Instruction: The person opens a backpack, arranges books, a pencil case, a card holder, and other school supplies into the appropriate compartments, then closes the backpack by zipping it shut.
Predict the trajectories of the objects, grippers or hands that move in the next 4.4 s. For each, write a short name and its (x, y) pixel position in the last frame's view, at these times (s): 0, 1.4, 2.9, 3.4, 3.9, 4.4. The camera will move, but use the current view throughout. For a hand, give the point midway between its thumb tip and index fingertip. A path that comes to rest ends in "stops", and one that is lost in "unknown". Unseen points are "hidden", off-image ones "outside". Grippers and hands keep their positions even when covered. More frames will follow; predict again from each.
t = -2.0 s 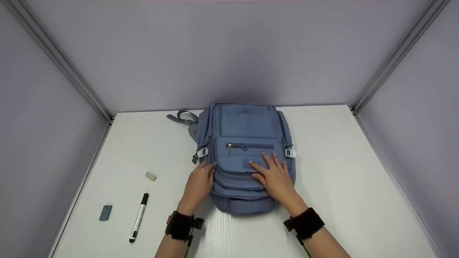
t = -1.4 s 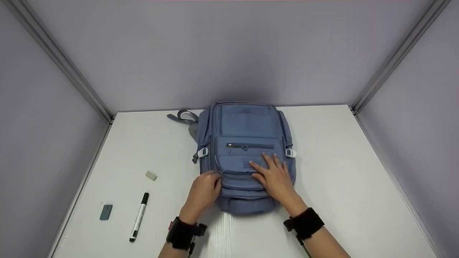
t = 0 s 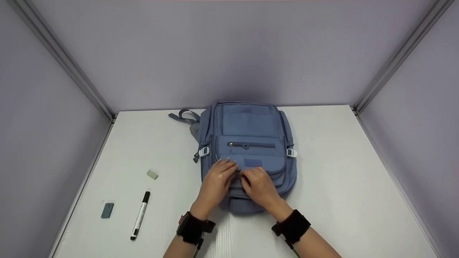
right hand: (239, 176) (245, 180) (290, 173) (293, 164) (292, 148) (291, 138)

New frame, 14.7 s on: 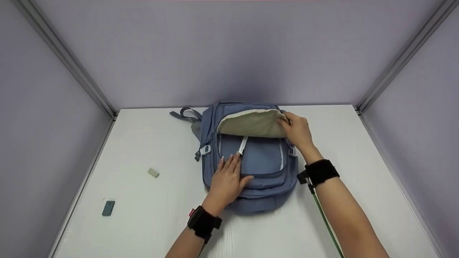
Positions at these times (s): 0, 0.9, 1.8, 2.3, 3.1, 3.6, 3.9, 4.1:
small beige eraser: (153, 173) (153, 173) hidden hidden hidden (208, 147) (230, 148) (234, 148)

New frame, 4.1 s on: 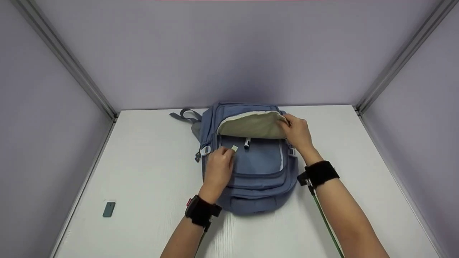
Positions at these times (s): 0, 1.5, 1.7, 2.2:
left hand: (232, 154) (162, 167) (139, 182) (119, 197)

